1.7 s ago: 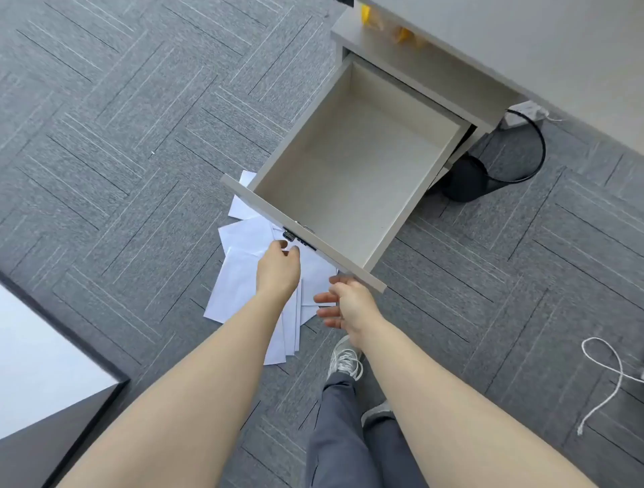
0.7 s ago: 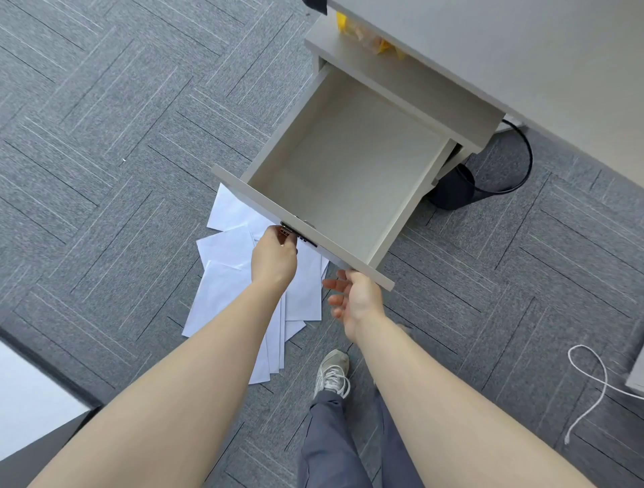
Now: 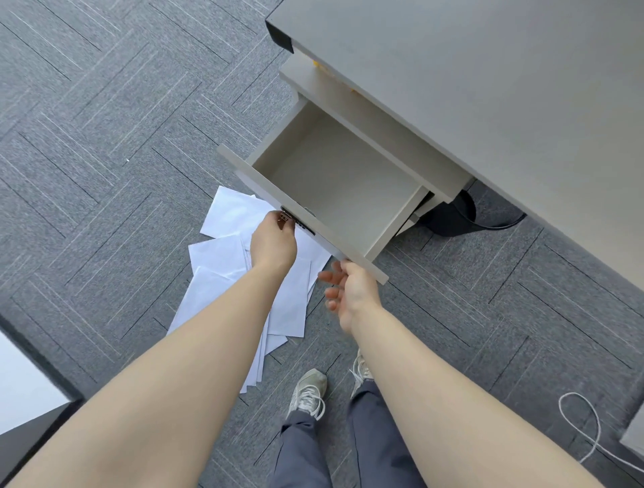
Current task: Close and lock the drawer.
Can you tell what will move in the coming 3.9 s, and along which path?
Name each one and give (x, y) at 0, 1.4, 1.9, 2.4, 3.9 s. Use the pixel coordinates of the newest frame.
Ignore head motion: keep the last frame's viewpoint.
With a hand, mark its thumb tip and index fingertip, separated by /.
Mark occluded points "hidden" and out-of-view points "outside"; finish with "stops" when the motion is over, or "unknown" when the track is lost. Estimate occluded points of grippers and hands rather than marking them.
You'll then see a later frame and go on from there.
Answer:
grey desk drawer: (322, 186) (356, 166) (360, 164) (360, 164) (359, 158)
small drawer lock key: (284, 218) (338, 156) (343, 150) stops
left hand: (288, 216)/(288, 220) (339, 159)/(332, 162) (344, 152)/(332, 155) (344, 150)/(335, 153) (346, 148)/(341, 164)
right hand: (338, 264)/(332, 268) (393, 203)/(383, 203) (402, 198)/(389, 196) (404, 197)/(389, 194) (397, 197)/(385, 194)

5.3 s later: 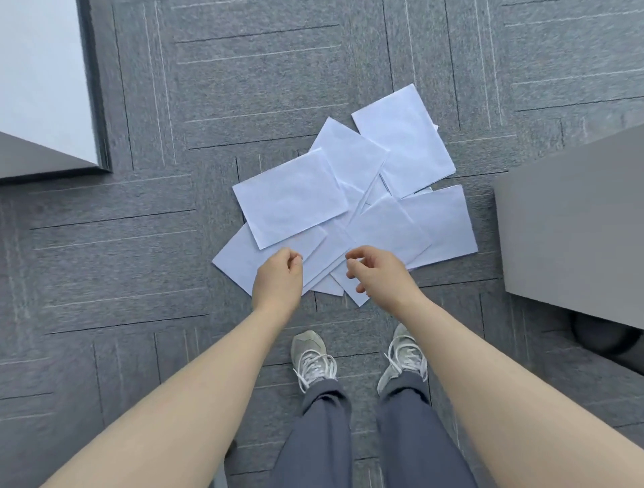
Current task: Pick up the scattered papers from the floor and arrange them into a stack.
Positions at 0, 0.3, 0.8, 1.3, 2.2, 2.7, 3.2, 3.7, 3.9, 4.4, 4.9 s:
stack of white papers: (297, 211) (297, 211) (297, 211) (295, 214) (294, 226) (294, 232) (298, 246) (297, 245) (294, 246) (297, 242) (294, 218)
left hand: (295, 257)/(301, 264) (280, 257)/(287, 260) (287, 241)/(286, 236) (298, 237)/(295, 218) (288, 253)/(286, 243) (308, 262)/(301, 251) (282, 224)/(266, 205) (276, 236)/(273, 230) (275, 234)/(270, 230) (270, 232)/(269, 230) (262, 219)/(260, 213)
right hand: (350, 260)/(344, 259) (337, 259)/(332, 260) (351, 245)/(351, 241) (343, 233)/(349, 229) (336, 220)/(338, 221) (331, 219)/(331, 215) (337, 221)/(332, 219) (358, 194)/(359, 191) (367, 196)/(378, 189) (346, 198)/(350, 197) (333, 196)/(325, 192)

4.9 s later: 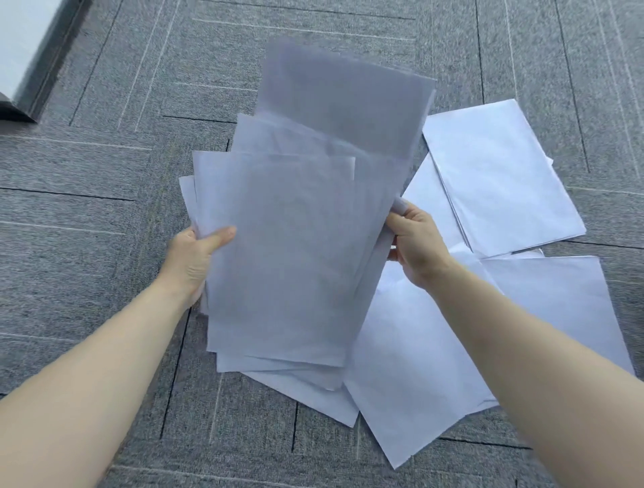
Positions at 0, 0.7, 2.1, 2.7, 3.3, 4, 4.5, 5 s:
stack of white papers: (292, 241) (291, 263) (272, 282) (277, 282) (290, 281) (291, 281) (272, 283) (275, 290)
small bunch of white paper sheets: (428, 357) (428, 357) (463, 372) (465, 377) (486, 353) (490, 357) (478, 295) (420, 249)
left hand: (234, 233)/(234, 222) (251, 259)/(247, 240) (234, 272)/(225, 253) (240, 270)/(233, 252) (255, 268)/(252, 252) (256, 268)/(251, 249) (235, 273)/(230, 259) (238, 283)/(232, 269)
right hand: (375, 216)/(361, 205) (350, 242)/(344, 221) (409, 310)/(392, 278) (405, 314)/(410, 293) (469, 299)/(466, 256) (466, 297)/(467, 287) (497, 231)/(506, 236) (469, 211)/(467, 203)

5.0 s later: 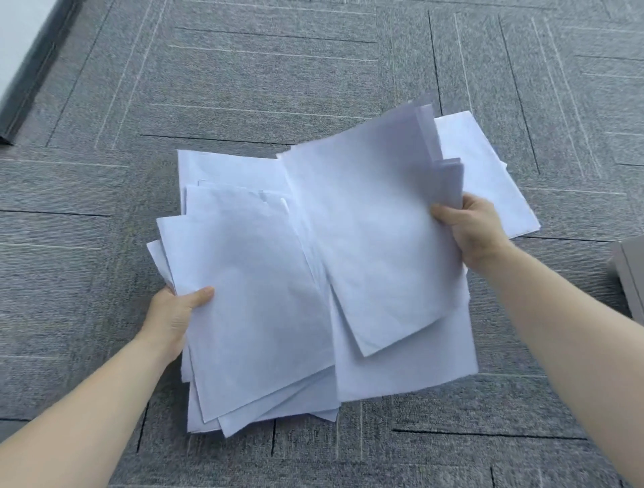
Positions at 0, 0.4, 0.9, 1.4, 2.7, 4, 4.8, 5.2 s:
stack of white papers: (252, 297) (277, 308) (270, 302) (248, 302) (270, 288) (316, 264) (309, 264) (293, 263)
small bunch of white paper sheets: (382, 247) (316, 277) hidden hidden hidden hidden hidden hidden
small bunch of white paper sheets: (488, 176) (488, 176) (488, 176) (488, 176) (488, 176) (481, 168) (472, 166) (457, 171)
left hand: (214, 291)/(209, 278) (233, 273)/(233, 274) (239, 298)/(234, 283) (212, 303)/(205, 287) (238, 287)/(235, 272) (292, 253)/(290, 238) (285, 255)/(280, 243) (271, 257)/(270, 244)
right hand: (429, 212)/(426, 204) (357, 251)/(355, 244) (322, 261)/(322, 263) (340, 266)/(377, 250) (455, 213)/(463, 225) (488, 210)/(503, 208) (479, 199)/(508, 199) (467, 220)/(487, 223)

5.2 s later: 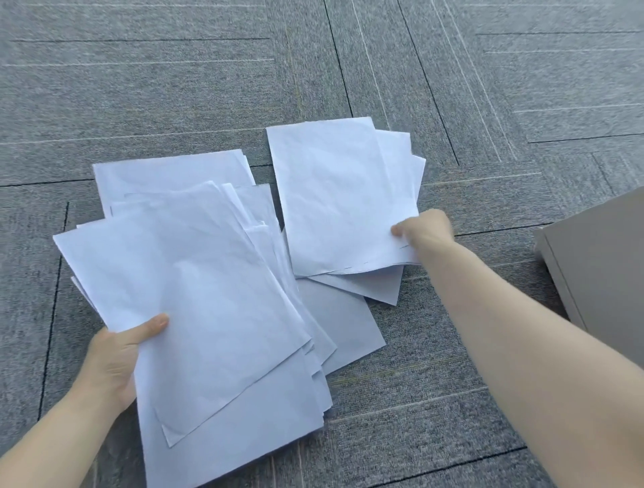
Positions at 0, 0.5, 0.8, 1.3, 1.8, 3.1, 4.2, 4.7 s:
stack of white papers: (201, 317) (177, 332) (168, 333) (113, 350) (107, 374) (106, 390) (156, 391) (163, 381)
small bunch of white paper sheets: (347, 198) (339, 194) (338, 194) (305, 222) (286, 337) (265, 277) (156, 337) hidden
left hand: (168, 319)/(168, 300) (141, 338)/(140, 318) (133, 341)/(131, 319) (53, 370)/(72, 340) (34, 394)/(61, 357) (37, 407)/(57, 374) (71, 378)/(90, 373) (107, 395)/(108, 379)
right hand: (392, 228)/(414, 226) (378, 223)/(413, 224) (382, 220)/(398, 221) (372, 226)/(367, 221) (290, 275)/(274, 276) (304, 245)/(304, 244) (239, 316)/(230, 308) (223, 340)/(227, 334)

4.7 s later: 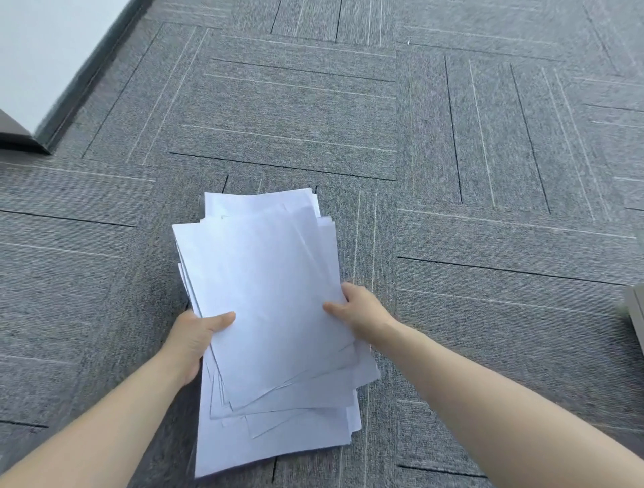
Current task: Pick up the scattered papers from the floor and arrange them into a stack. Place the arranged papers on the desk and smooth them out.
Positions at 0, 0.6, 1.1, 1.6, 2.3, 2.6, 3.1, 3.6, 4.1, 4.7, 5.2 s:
stack of white papers: (274, 322) (291, 286) (300, 269) (331, 261) outside hidden hidden hidden hidden hidden hidden
left hand: (235, 318)/(233, 309) (256, 291)/(254, 273) (272, 280)/(266, 267) (300, 277)/(293, 266) outside/(392, 34) unknown
right hand: (325, 304)/(326, 301) (338, 275)/(335, 265) (344, 272)/(339, 260) (378, 271)/(372, 268) outside unknown

